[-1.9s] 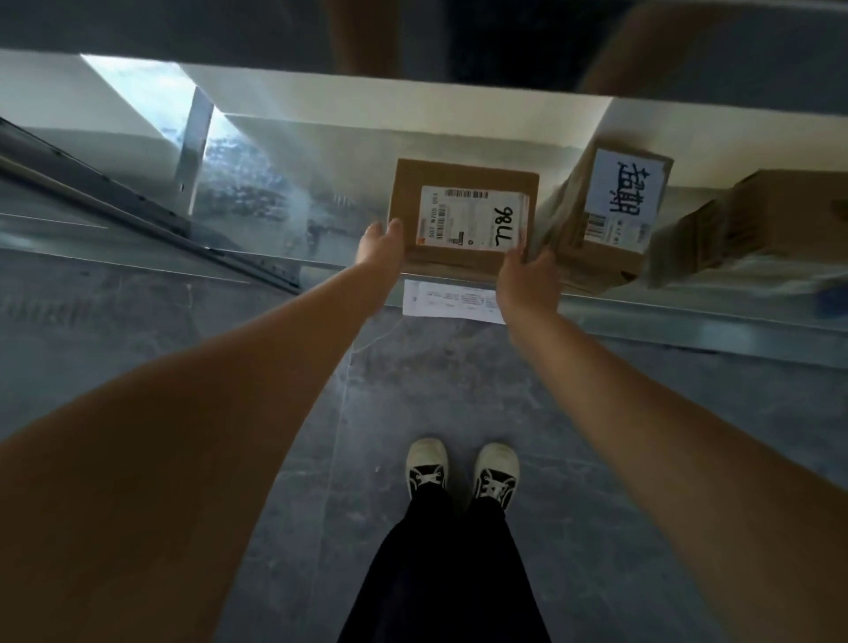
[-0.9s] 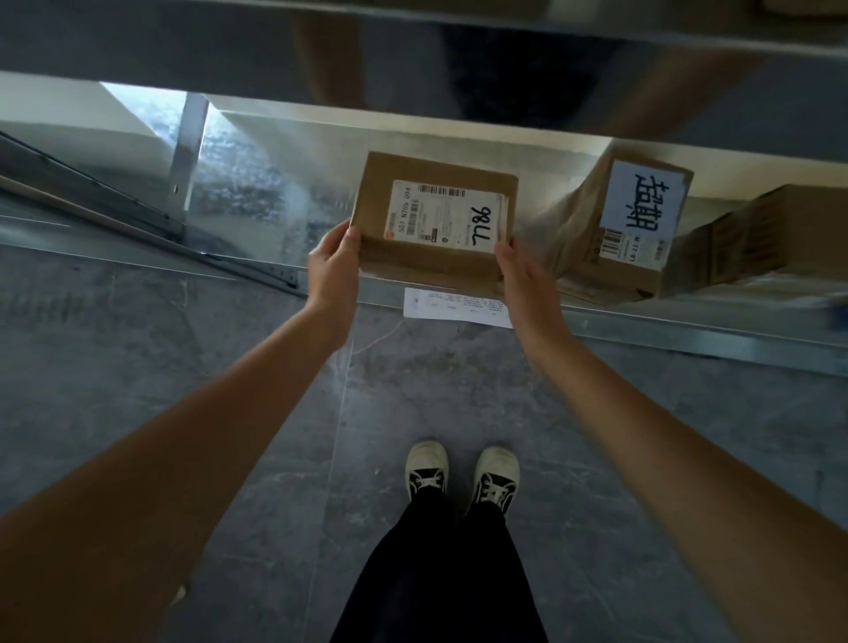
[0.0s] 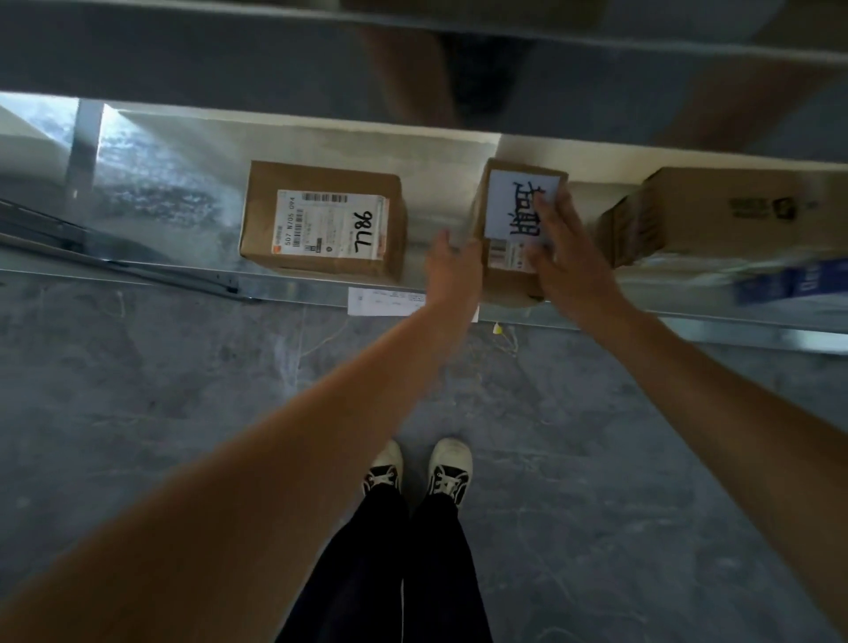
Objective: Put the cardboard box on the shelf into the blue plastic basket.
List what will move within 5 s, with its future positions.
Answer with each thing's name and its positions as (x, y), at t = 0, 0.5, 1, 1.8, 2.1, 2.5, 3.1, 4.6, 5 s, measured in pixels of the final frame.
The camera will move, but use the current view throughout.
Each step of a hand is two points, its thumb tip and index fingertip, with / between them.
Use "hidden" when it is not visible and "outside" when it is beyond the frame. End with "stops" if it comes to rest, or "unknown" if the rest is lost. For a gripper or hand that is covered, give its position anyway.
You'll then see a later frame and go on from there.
small cardboard box with a white 超期 note: (519, 228) (513, 269) (535, 321) outside hidden hidden hidden hidden hidden
left hand: (473, 244)/(449, 232) (478, 247)/(457, 254) (477, 307)/(480, 306) outside/(507, 565) unknown
right hand: (529, 243)/(539, 188) (553, 256)/(552, 283) (616, 327)/(570, 329) outside/(779, 572) unknown

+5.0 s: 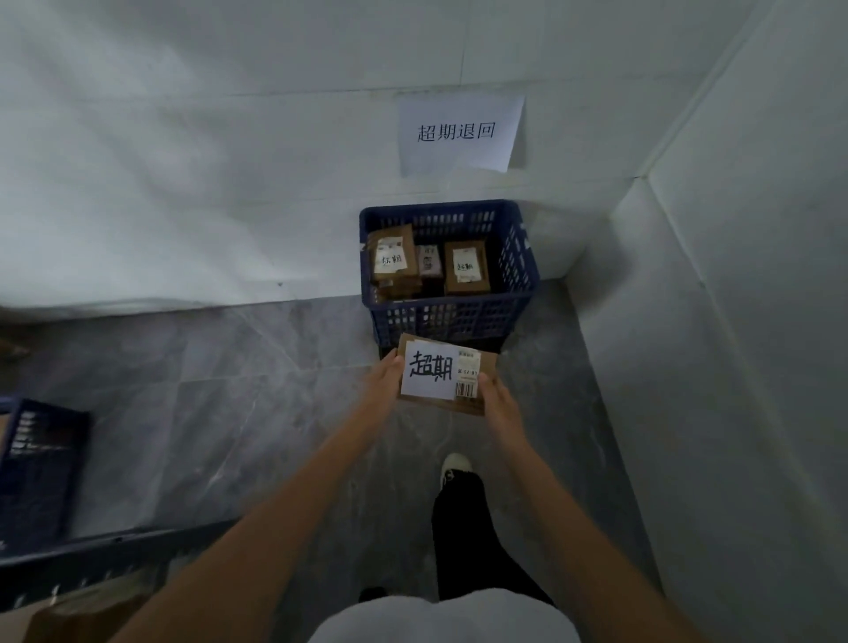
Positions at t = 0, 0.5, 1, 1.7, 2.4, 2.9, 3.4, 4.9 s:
small cardboard box with a white 超期 note: (447, 374) (468, 283) (454, 239) (439, 232) (439, 181) hidden hidden hidden
left hand: (402, 359)/(424, 361) (437, 263)/(440, 270) (429, 229)/(435, 233) (422, 239)/(419, 224) (409, 200)/(393, 179) (192, 183)/(111, 135) outside unknown
right hand: (482, 375)/(478, 369) (493, 279)/(483, 284) (472, 231)/(468, 243) (455, 229)/(457, 231) (444, 179)/(449, 161) (197, 139)/(171, 84) outside unknown

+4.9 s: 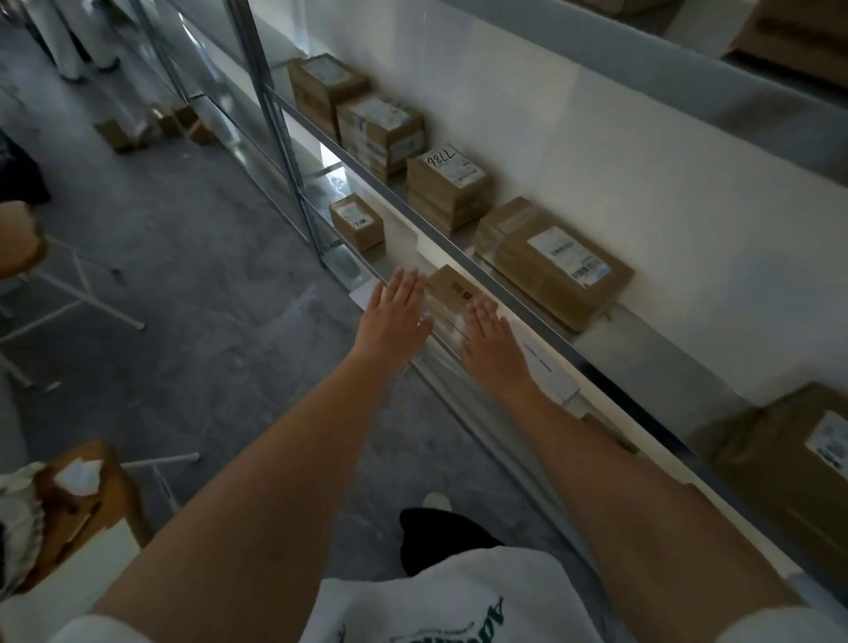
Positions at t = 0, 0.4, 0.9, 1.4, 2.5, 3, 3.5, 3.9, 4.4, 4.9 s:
white and blue Deeyeo carton: (543, 367) (543, 367) (543, 367) (543, 367) (543, 367) (543, 367) (543, 367) (543, 367) (527, 373) (485, 369)
left hand: (432, 312)/(420, 268) (407, 262)/(403, 228) (365, 271)/(373, 249) (399, 293)/(396, 288) (416, 272)/(421, 280) (414, 278)/(419, 283) (421, 285)/(422, 282) (431, 281)/(432, 260) (484, 343)/(486, 349) (460, 313)/(461, 326)
right hand: (458, 337)/(473, 302) (428, 296)/(444, 269) (393, 292)/(419, 278) (435, 325)/(461, 329) (475, 306)/(471, 317) (466, 310)/(465, 310) (452, 322)/(467, 316) (481, 323)/(495, 323) (534, 391)/(548, 411) (527, 393)/(524, 398)

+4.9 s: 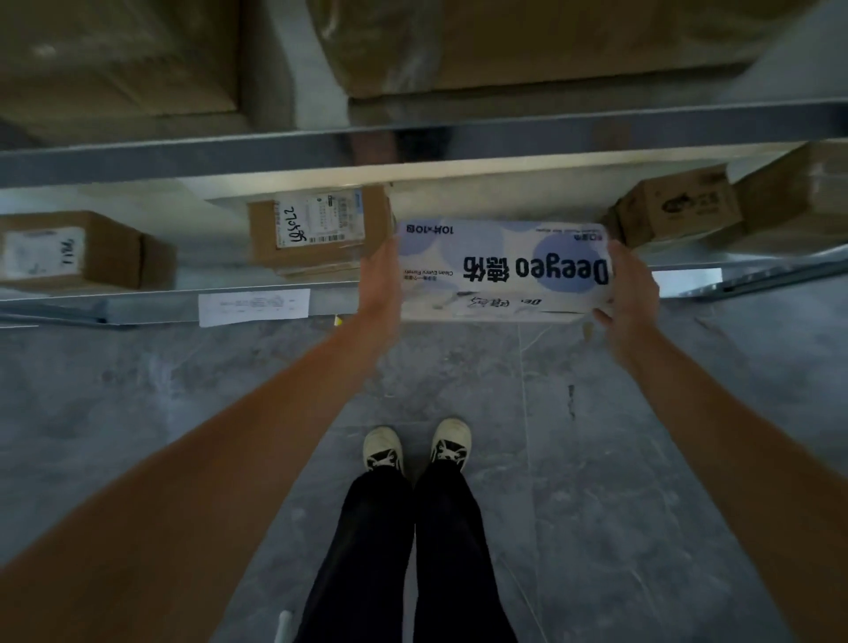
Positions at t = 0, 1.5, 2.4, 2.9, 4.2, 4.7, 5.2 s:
white and blue Deeyeo carton: (504, 269) hidden hidden hidden outside outside outside

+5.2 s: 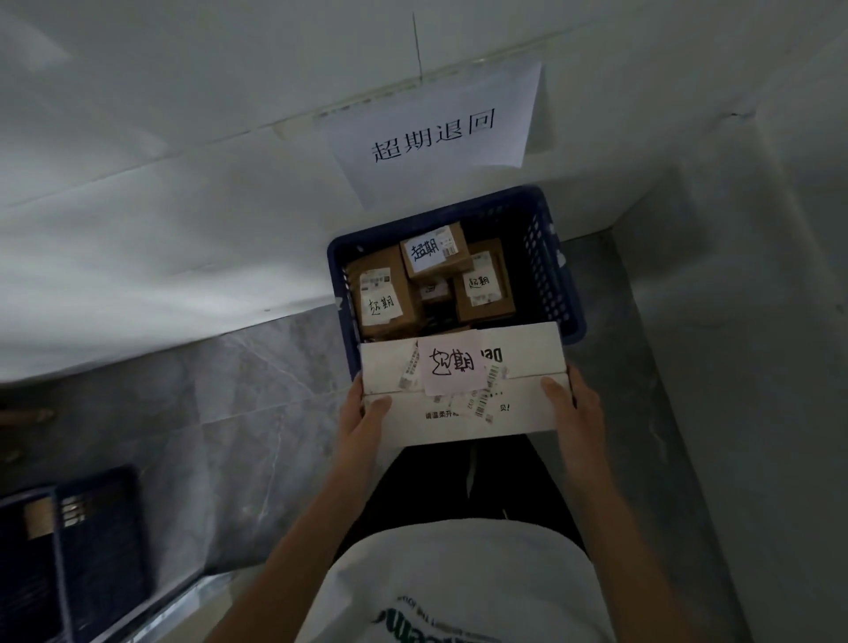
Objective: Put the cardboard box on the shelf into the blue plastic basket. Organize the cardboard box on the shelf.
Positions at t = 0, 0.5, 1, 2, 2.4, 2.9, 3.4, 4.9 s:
white and blue Deeyeo carton: (465, 383) (489, 318) (476, 293) (470, 282) (473, 290) (473, 290) hidden hidden
left hand: (387, 399)/(381, 369) (434, 325)/(430, 318) (435, 299)/(431, 299) (424, 300)/(398, 293) (349, 280)/(300, 250) (110, 578)/outside outside outside
right hand: (540, 379)/(541, 357) (544, 300)/(542, 290) (524, 272)/(528, 272) (496, 252)/(511, 228) (383, 246)/(385, 202) (106, 516)/(65, 435) outside outside

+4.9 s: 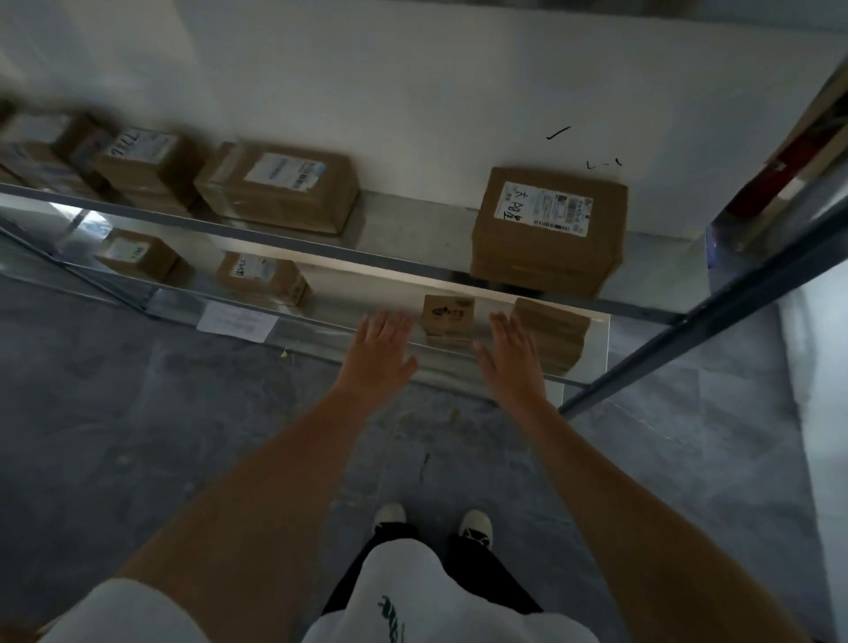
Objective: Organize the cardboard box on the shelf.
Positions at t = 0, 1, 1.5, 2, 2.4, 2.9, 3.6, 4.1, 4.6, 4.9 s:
small cardboard box with a black logo: (448, 318) (448, 318) (449, 317) (441, 322) (435, 325) (430, 333) (419, 313) stops
larger taped cardboard box: (551, 335) (551, 335) (551, 335) (551, 335) (551, 335) (551, 335) (551, 335) (534, 333) (519, 340) (514, 347)
left hand: (416, 353)/(408, 309) (412, 329)/(400, 316) (420, 321)/(428, 325) (412, 306)/(422, 305) (412, 317)/(417, 308) (410, 316)/(409, 317) (449, 314)/(450, 308) (492, 323)/(498, 330) (470, 314)/(484, 318) (470, 324)/(482, 325)
right hand: (478, 339)/(495, 312) (451, 333)/(469, 327) (461, 313)/(463, 319) (468, 317)/(458, 324) (455, 323)/(458, 325) (449, 327)/(442, 334) (556, 338)/(569, 336) (561, 341)/(563, 345) (552, 340)/(550, 340) (547, 347)/(546, 343)

